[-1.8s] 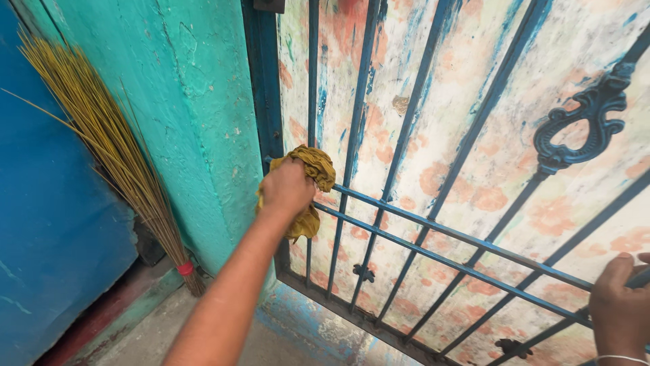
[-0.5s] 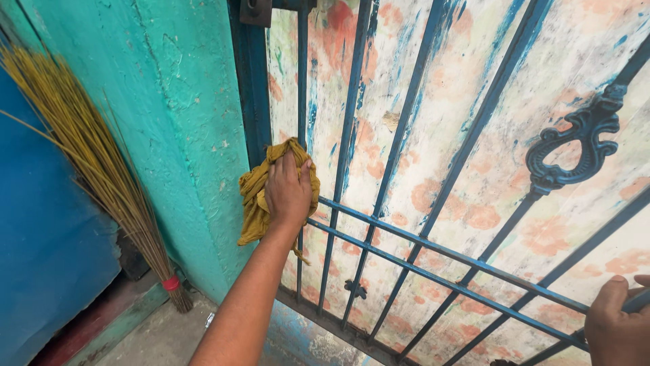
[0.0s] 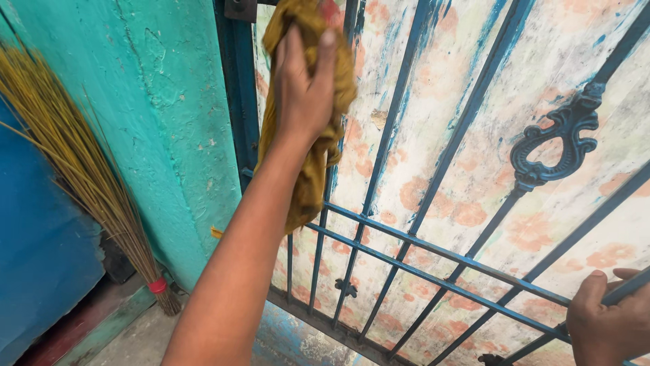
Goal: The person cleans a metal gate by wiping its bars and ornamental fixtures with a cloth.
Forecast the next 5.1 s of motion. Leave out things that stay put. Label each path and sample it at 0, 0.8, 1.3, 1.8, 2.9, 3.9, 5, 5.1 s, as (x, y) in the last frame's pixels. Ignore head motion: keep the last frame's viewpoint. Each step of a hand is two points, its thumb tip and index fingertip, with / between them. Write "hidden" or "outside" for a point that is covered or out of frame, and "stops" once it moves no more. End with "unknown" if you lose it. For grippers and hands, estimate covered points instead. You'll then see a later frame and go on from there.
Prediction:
mustard yellow cloth: (323, 127) (295, 197) (380, 151) (359, 153) outside outside outside outside
left hand: (329, 43)/(300, 22) (341, 138)/(328, 133) (379, 99)/(358, 90) (419, 63)/(395, 50) (462, 334)/(479, 329) (450, 290)/(438, 240) (448, 269)/(425, 238) (448, 270)/(426, 240)
right hand: (600, 286)/(614, 286) (603, 281)/(617, 286) (607, 280)/(622, 284) (602, 279)/(620, 284) (475, 360)/(463, 307) outside outside outside

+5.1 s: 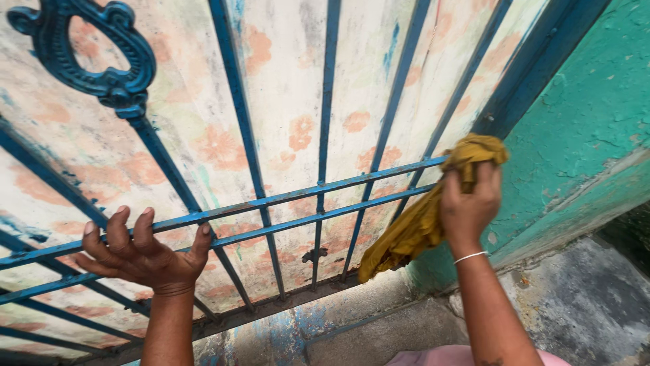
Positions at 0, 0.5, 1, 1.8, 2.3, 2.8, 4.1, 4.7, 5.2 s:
mustard yellow cloth: (435, 208) (373, 225) (377, 196) (433, 201) (424, 214) (425, 216) (361, 224) (369, 220) (416, 206)
right hand: (450, 171)/(464, 154) (382, 197)/(397, 180) (367, 209)/(377, 192) (444, 178)/(457, 167) (454, 178)/(463, 170) (446, 180)/(462, 164) (379, 207)/(386, 189) (377, 206)/(382, 186) (438, 179)/(451, 168)

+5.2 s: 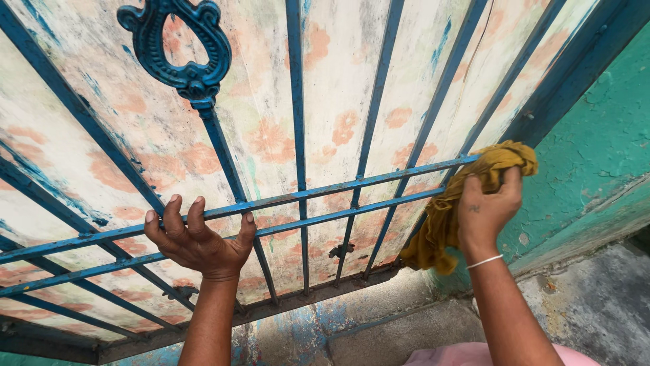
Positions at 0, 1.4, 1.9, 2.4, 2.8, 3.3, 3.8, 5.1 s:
mustard yellow cloth: (452, 203) (413, 235) (377, 239) (363, 249) (402, 216) (373, 241) (389, 200) (256, 262)
left hand: (245, 214)/(202, 202) (247, 215)/(204, 204) (249, 214)/(205, 203) (246, 215)/(203, 202) (247, 216)/(203, 204) (246, 217)/(202, 204) (245, 216)/(202, 202) (239, 248)/(233, 231)
right hand: (476, 176)/(489, 165) (423, 206)/(421, 185) (396, 223)/(406, 196) (371, 222)/(372, 199) (412, 202)/(421, 175) (390, 207)/(398, 189) (374, 216)/(383, 195) (263, 262)/(248, 232)

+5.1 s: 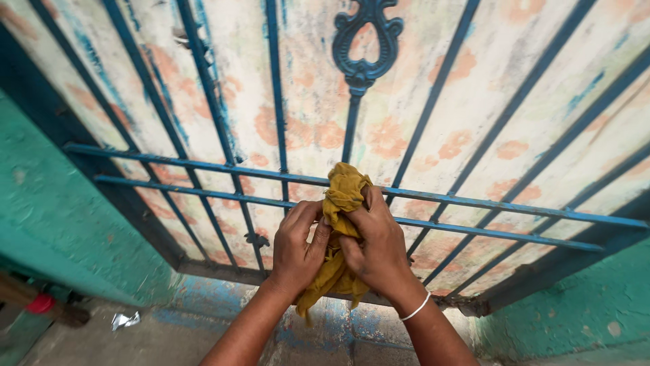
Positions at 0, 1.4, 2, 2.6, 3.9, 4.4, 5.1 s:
mustard yellow cloth: (338, 234) (158, 180) (125, 193) (240, 210) (263, 174) (168, 200) (106, 180)
left hand: (329, 217)/(327, 202) (203, 161)/(189, 154) (163, 159)/(147, 154) (208, 177)/(195, 159) (264, 187)/(257, 168) (117, 161)/(98, 154) (129, 179)/(111, 173)
right hand: (344, 236)/(341, 207) (462, 180)/(462, 175) (466, 191)/(469, 186) (475, 195)/(468, 195) (477, 196)/(468, 197) (467, 196)/(469, 193) (467, 204)/(461, 195)

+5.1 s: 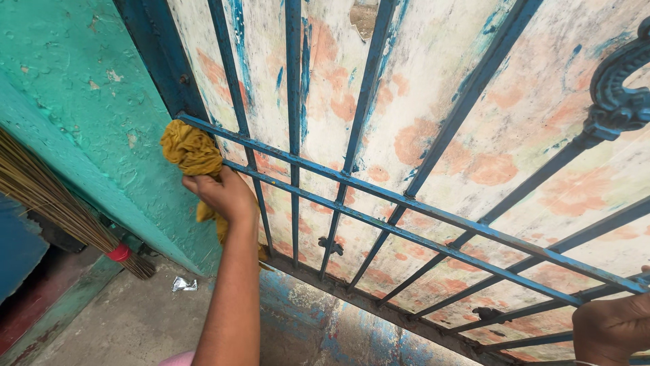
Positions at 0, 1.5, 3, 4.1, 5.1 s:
mustard yellow cloth: (198, 163) (237, 203) (331, 240) (353, 250) (492, 297)
left hand: (219, 166)/(203, 156) (198, 164)/(195, 162) (386, 249)/(364, 224) (356, 228)/(341, 214) (478, 300)/(482, 295)
right hand: (649, 304)/(628, 282) (648, 283)/(623, 293) outside outside outside

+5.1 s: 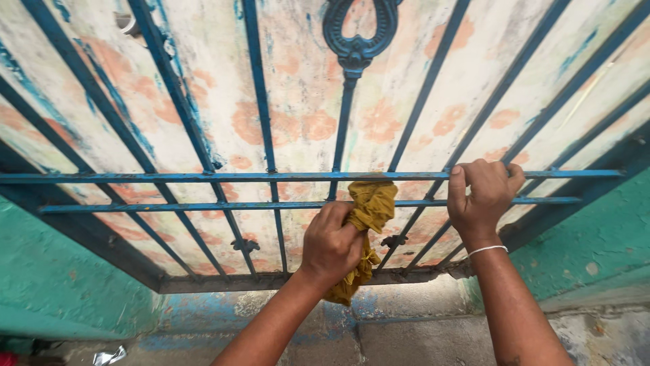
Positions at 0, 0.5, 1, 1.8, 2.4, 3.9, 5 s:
mustard yellow cloth: (366, 224) (355, 241) (389, 278) (389, 249) (409, 242) (431, 256) (419, 254)
left hand: (358, 231)/(358, 226) (355, 241)/(356, 229) (383, 260)/(382, 239) (318, 208)/(310, 171) (287, 220)/(309, 168) (346, 359)/(346, 349) (323, 225)/(313, 197)
right hand: (459, 166)/(460, 177) (447, 224)/(464, 195) (401, 249)/(407, 226) (412, 226)/(423, 202) (427, 219)/(436, 198) (448, 215)/(463, 193) (434, 232)/(453, 188)

